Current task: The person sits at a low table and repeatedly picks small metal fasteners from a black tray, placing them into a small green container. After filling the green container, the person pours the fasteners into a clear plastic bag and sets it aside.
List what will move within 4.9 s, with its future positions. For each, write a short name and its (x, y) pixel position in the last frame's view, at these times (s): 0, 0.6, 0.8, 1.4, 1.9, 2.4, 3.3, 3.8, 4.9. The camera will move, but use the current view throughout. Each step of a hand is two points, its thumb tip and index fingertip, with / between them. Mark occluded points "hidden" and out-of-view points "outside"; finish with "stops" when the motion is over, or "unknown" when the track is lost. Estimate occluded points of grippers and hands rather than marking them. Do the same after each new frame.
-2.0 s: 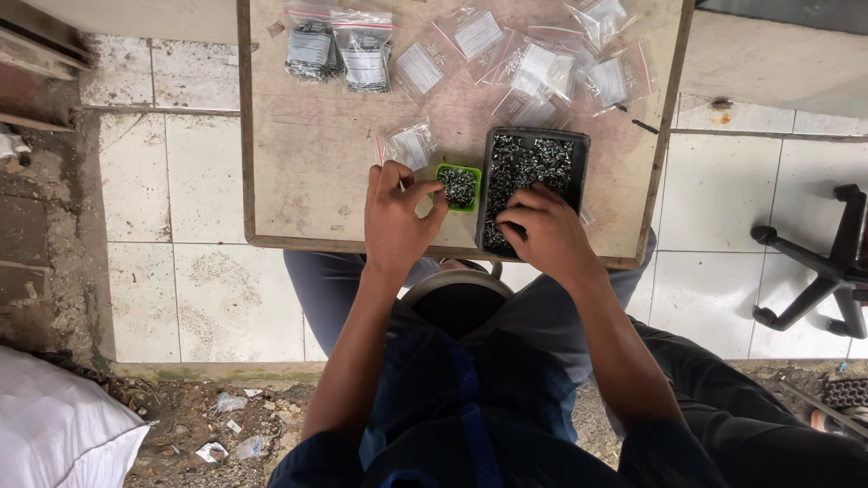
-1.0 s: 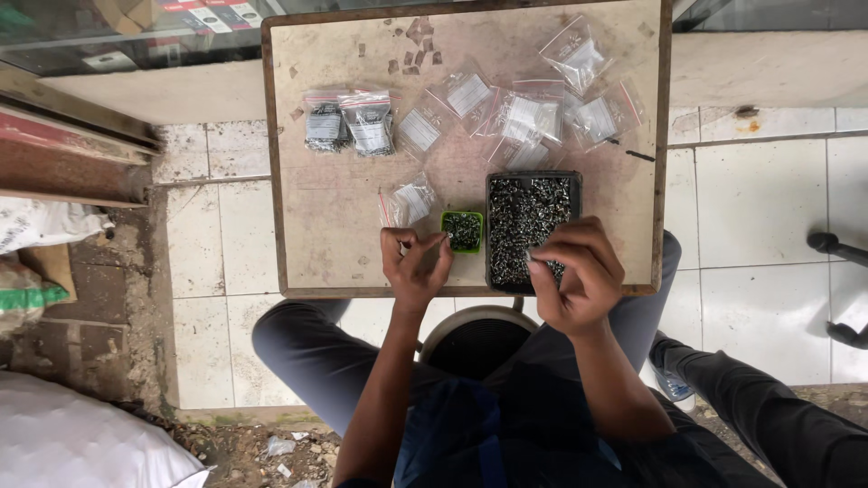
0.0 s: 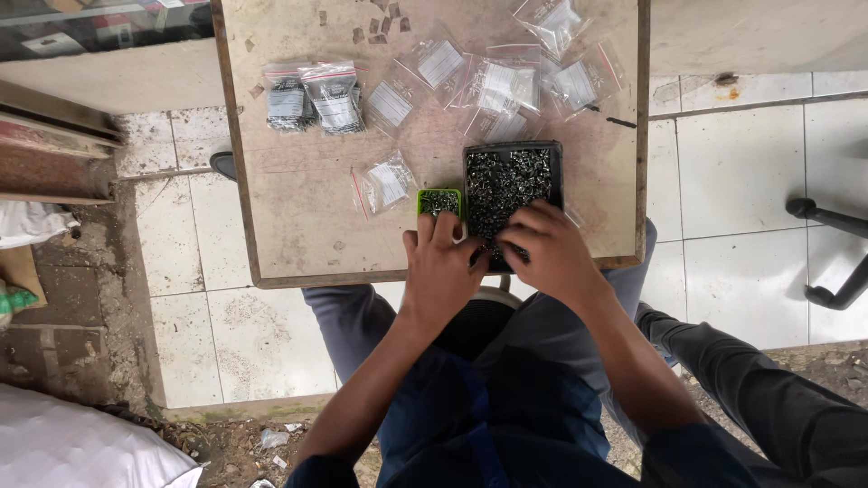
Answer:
left hand: (486, 252)/(475, 249) (478, 246)/(481, 258) (491, 249)/(495, 257) (434, 223)/(438, 219) (392, 211)/(384, 196) (475, 231)/(475, 248) (458, 211)/(447, 220) (449, 216)/(437, 225) (442, 214)/(431, 223)
right hand: (499, 239)/(502, 242) (526, 221)/(526, 225) (528, 222)/(528, 224) (523, 210)/(523, 212) (476, 237)/(481, 229) (509, 246)/(511, 244) (496, 250)/(498, 249) (488, 249)/(494, 253) (485, 245)/(488, 247)

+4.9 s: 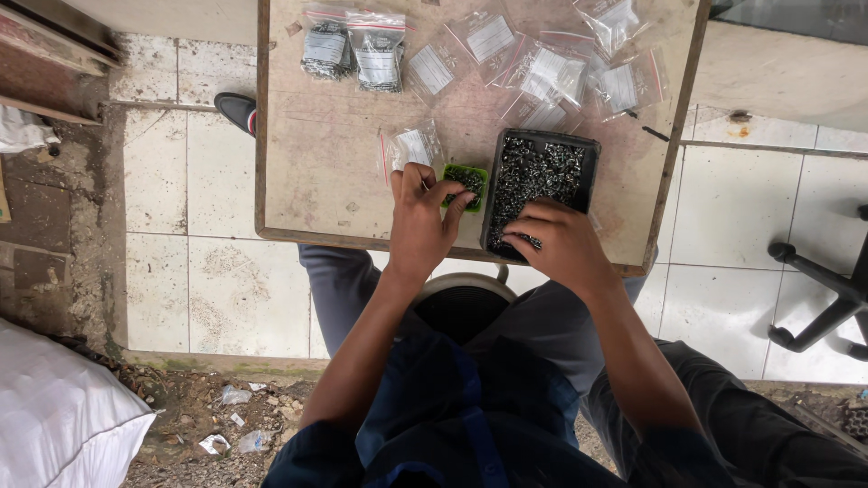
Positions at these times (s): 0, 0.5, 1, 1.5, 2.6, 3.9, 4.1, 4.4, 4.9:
left hand: (472, 191)/(458, 198) (470, 187)/(458, 198) (467, 193)/(455, 186) (506, 224)/(497, 228) (521, 218)/(509, 228) (448, 197)/(449, 187) (510, 232)/(506, 213) (506, 218)/(501, 228) (496, 224)/(502, 244)
right hand: (507, 230)/(509, 232) (498, 229)/(501, 236) (526, 204)/(527, 204) (529, 226)/(533, 196) (551, 208)/(551, 209) (492, 195)/(490, 187) (532, 208)/(533, 194) (522, 225)/(526, 220) (547, 214)/(540, 210)

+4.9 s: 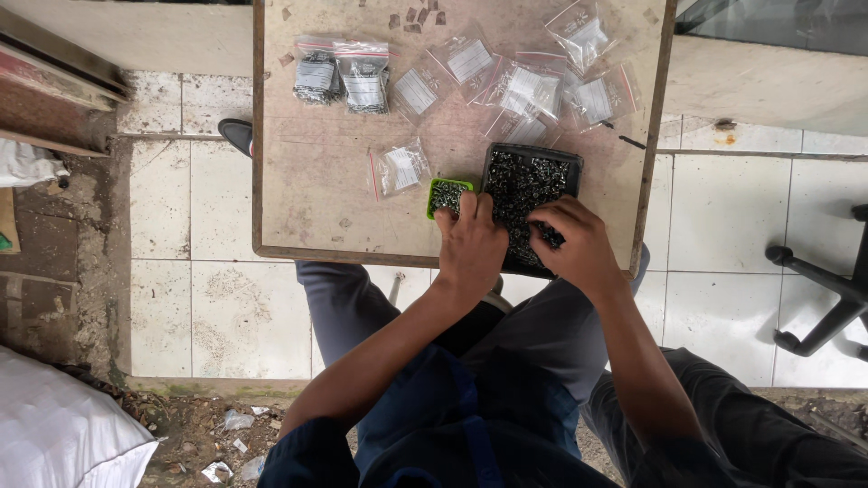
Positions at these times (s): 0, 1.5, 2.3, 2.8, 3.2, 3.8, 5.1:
left hand: (485, 234)/(490, 253) (487, 227)/(489, 242) (465, 212)/(465, 208) (430, 196)/(431, 178) (490, 222)/(488, 232) (470, 209)/(467, 212) (485, 226)/(487, 231)
right hand: (531, 222)/(524, 219) (510, 221)/(511, 219) (543, 205)/(539, 204) (475, 213)/(475, 189) (519, 213)/(522, 207) (532, 202)/(526, 204) (505, 217)/(504, 212)

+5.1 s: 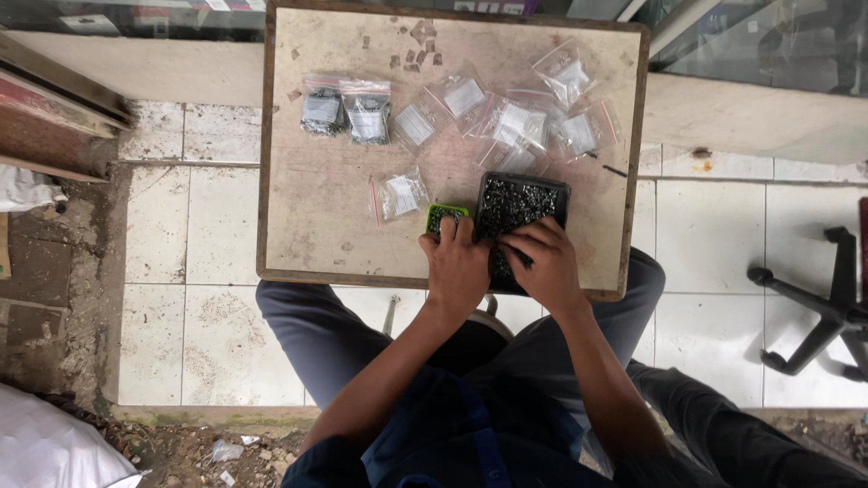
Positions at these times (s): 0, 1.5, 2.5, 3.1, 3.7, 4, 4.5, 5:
left hand: (481, 250)/(483, 255) (428, 225)/(427, 216) (479, 251)/(481, 267) (442, 228)/(435, 226) (486, 258)/(481, 263) (487, 255)/(480, 264) (480, 247)/(474, 260) (434, 228)/(425, 231)
right hand: (500, 242)/(499, 238) (469, 233)/(469, 219) (497, 248)/(499, 248) (544, 254)/(550, 247) (502, 242)/(500, 238) (499, 246)/(496, 242) (502, 246)/(502, 241) (518, 233)/(521, 229)

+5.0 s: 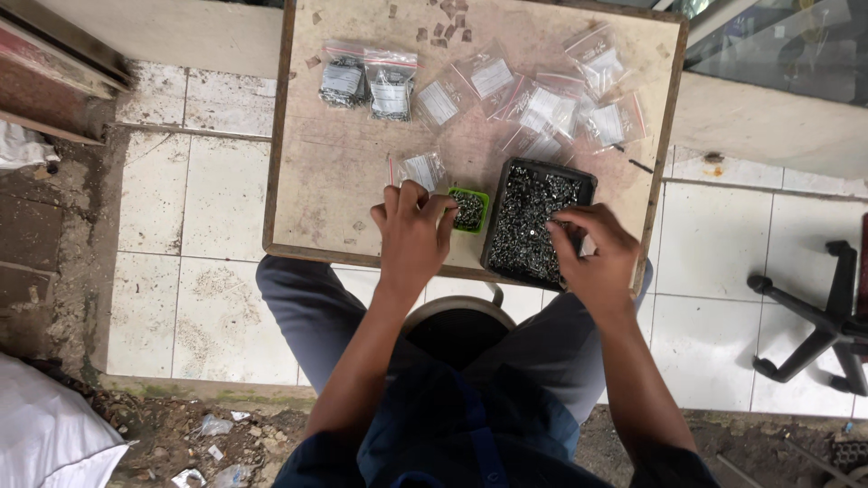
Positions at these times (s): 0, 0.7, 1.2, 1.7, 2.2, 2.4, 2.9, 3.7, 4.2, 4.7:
small metal fastener: hidden hidden hidden (600, 212) (587, 243) (573, 250) hidden hidden hidden hidden
left hand: (458, 209)/(448, 212) (504, 240)/(496, 248) (502, 239)/(500, 253) (505, 231)/(503, 240) (458, 211)/(456, 218) (457, 208)/(454, 217) (462, 202)/(456, 209) (533, 230)/(534, 226) (539, 239)/(531, 232) (467, 199)/(458, 195)
right hand: (549, 220)/(553, 216) (524, 222)/(523, 218) (538, 214)/(536, 213) (602, 205)/(609, 213) (581, 236)/(593, 242) (569, 245)/(580, 253) (521, 236)/(524, 235) (554, 238)/(552, 228) (557, 231)/(556, 231) (572, 248)/(584, 254)

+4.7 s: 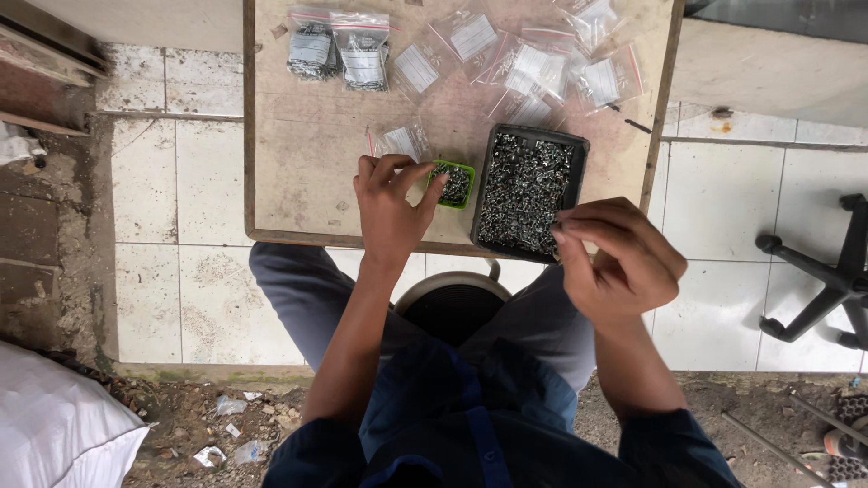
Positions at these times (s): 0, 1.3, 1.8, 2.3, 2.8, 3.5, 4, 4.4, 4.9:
left hand: (445, 172)/(435, 169) (535, 210)/(517, 219) (538, 201)/(527, 216) (533, 200)/(528, 201) (434, 189)/(433, 171) (527, 221)/(516, 223) (461, 190)/(446, 194) (471, 199)/(470, 195) (510, 211)/(504, 231)
right hand: (549, 220)/(562, 226) (563, 196)/(560, 186) (563, 195)/(561, 187) (564, 195)/(564, 189) (481, 192)/(481, 179) (540, 204)/(540, 204) (537, 192)/(530, 192) (488, 200)/(483, 195) (538, 216)/(539, 212)

